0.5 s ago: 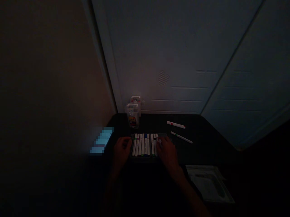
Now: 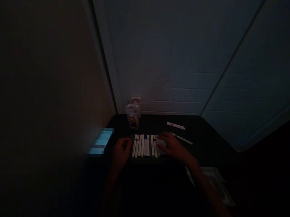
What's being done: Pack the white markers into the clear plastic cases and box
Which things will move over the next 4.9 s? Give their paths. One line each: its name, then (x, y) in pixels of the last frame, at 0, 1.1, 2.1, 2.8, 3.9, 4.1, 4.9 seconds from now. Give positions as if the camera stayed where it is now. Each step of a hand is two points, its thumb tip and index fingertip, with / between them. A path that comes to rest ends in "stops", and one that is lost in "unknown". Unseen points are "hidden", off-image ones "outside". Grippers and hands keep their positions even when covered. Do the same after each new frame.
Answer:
white marker with green band: (182, 139) hidden (159, 142) (160, 145) stops
white marker with red band: (176, 126) (176, 126) (176, 126) (176, 126) (176, 126) (177, 128) (172, 138)
right hand: (158, 146)/(156, 140) (172, 135)/(171, 133) (162, 144)/(159, 142) (160, 146)/(159, 140) (175, 130)/(172, 125) (177, 129)/(174, 127) (170, 133)/(167, 132)

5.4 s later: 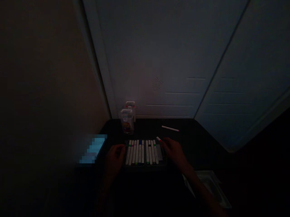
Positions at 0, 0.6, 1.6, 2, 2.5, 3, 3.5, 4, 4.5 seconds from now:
white marker with red band: (163, 145) (157, 151) stops
white marker with pale band: (170, 128) (170, 128) (170, 128) (170, 128) (170, 128) (171, 132) (165, 143) (162, 151) (162, 151)
right hand: (161, 141)/(160, 140) (159, 148)/(158, 150) (160, 164)/(155, 147) (159, 159)/(155, 146) (164, 137)/(162, 132) (172, 133)/(172, 134) (167, 144)/(164, 143) (162, 152)/(158, 149) (163, 151)/(160, 149)

